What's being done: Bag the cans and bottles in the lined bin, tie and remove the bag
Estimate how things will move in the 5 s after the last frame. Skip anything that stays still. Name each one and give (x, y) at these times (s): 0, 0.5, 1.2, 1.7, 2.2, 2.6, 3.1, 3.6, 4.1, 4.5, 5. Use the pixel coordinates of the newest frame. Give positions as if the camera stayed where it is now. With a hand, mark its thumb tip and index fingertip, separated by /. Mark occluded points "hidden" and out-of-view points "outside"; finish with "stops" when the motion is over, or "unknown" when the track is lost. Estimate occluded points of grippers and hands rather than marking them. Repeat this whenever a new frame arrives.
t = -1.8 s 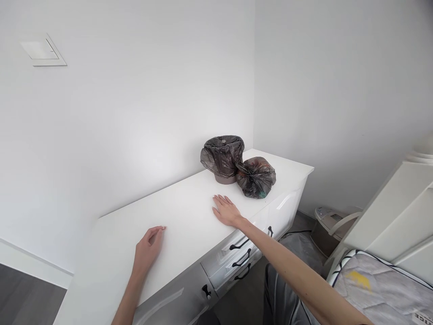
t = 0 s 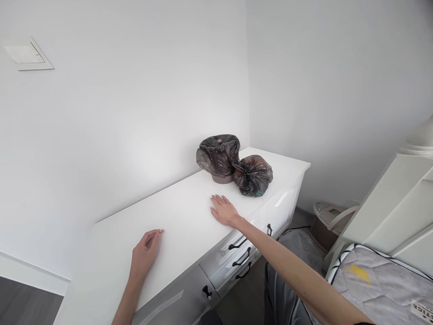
loose black plastic bag: (253, 175) (253, 175) (252, 175) (199, 217) (199, 218) (201, 221) (202, 220) (203, 229) (202, 231) (195, 225) (193, 227)
clear bottle with teal cap: hidden hidden hidden hidden hidden hidden hidden hidden (200, 247) (200, 247) (183, 243)
left hand: (160, 234)/(161, 233) (159, 234)/(161, 233) (157, 235)/(159, 234) (183, 233)/(183, 228) (195, 232)/(190, 229) (183, 230)/(180, 233) (192, 237)/(196, 225) (209, 273)/(214, 275) (190, 266)/(191, 262) (174, 240)/(173, 239) (184, 243)/(177, 242)

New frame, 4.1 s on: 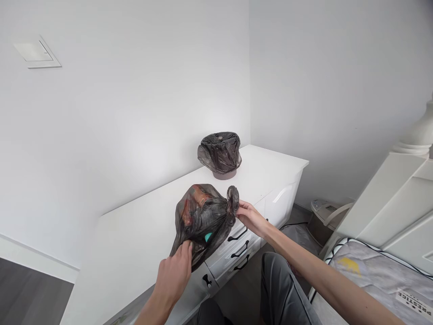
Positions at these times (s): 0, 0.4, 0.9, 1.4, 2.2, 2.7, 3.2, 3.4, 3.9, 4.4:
loose black plastic bag: (203, 221) (196, 216) stops
clear bottle with teal cap: (206, 233) (206, 233) (186, 232) (117, 223) (113, 219) stops
orange soda can: hidden hidden hidden hidden hidden (186, 211) (182, 217) (167, 231) (119, 250) (122, 239)
left hand: (191, 253)/(193, 250) (177, 230)/(176, 229) (186, 233)/(179, 232) (103, 212)/(92, 211) (150, 227)/(145, 236) (188, 219)/(187, 219) (190, 223)/(183, 219) (167, 235)/(161, 229) (125, 238)/(105, 259) (161, 241)/(162, 235)
right hand: (234, 214)/(230, 209) (219, 224)/(216, 224) (227, 212)/(221, 205) (232, 203)/(226, 201) stops

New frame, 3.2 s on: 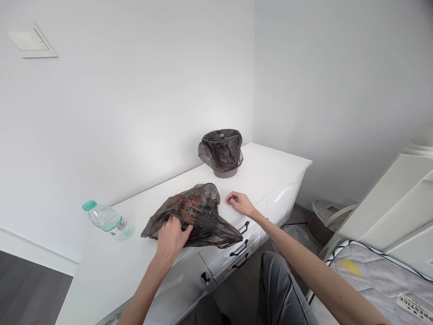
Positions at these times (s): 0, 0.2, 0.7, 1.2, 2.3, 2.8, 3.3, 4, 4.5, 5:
loose black plastic bag: (195, 217) (195, 217) (195, 217) (195, 217) (195, 217) (195, 217) (195, 217) (197, 213) (213, 210) (206, 211)
clear bottle with teal cap: hidden hidden hidden hidden hidden hidden hidden hidden (182, 228) (128, 216)
orange soda can: (180, 217) (164, 232) (114, 250) (114, 241) stops
left hand: (188, 222)/(181, 218) (164, 234)/(159, 227) (121, 237)/(100, 257) (157, 241)/(160, 234) unknown
right hand: (231, 201)/(226, 202) (231, 201)/(226, 202) (231, 202)/(226, 203) (232, 201)/(226, 203) (232, 201)/(226, 203) (232, 201)/(227, 203) (232, 201)/(227, 203) (224, 197)/(223, 198) (232, 193)/(232, 189) (234, 193)/(234, 190)

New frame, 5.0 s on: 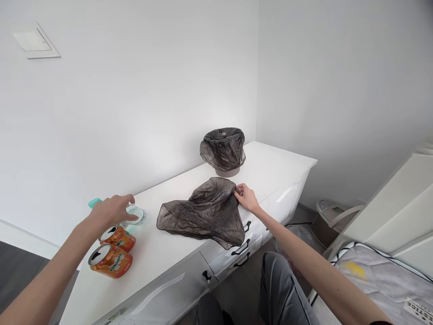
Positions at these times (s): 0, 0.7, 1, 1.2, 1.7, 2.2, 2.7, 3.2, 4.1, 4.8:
loose black plastic bag: (206, 212) (206, 212) (203, 229) (203, 239) (201, 226) (202, 230) (196, 225) (192, 219) (197, 230) (188, 222)
left hand: (138, 214)/(133, 206) (135, 201)/(126, 191) (171, 212)/(170, 202) (195, 231)/(195, 217) (189, 236)/(187, 218) (201, 275)/(208, 247) unknown
right hand: (236, 193)/(237, 189) (235, 193)/(236, 190) (236, 212)/(237, 208) (238, 198)/(241, 198) (236, 194)/(236, 190) (241, 233)/(225, 208) (239, 212)/(235, 212) (228, 203)/(235, 202) (197, 202)/(198, 207) (203, 221)/(190, 210)

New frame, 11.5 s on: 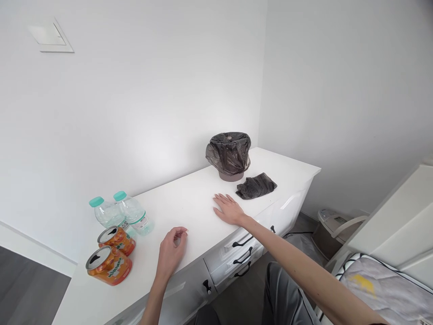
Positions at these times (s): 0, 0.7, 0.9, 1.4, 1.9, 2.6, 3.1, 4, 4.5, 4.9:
small bin with black liner: (229, 155) (227, 158) (224, 161) (196, 184) (193, 187) stops
clear bottle with teal cap: (108, 215) (108, 215) (108, 215) (108, 215) (108, 215) (108, 215) (108, 215) (108, 215) (113, 219) (147, 201)
clear bottle with teal cap: (134, 213) (134, 213) (134, 213) (134, 213) (134, 213) (125, 170) (185, 166) hidden hidden hidden
left hand: (185, 233)/(187, 233) (181, 236)/(184, 235) (181, 236)/(185, 235) (184, 233)/(187, 233) (167, 225)/(165, 219) (116, 166)/(98, 150) (191, 155)/(184, 152) (160, 174)/(162, 171) (110, 200)/(95, 205) unknown
right hand: (215, 209)/(213, 200) (223, 158)/(223, 155) (223, 159)/(222, 156) (208, 185)/(201, 183) (230, 195)/(227, 193) (233, 205)/(230, 207) stops

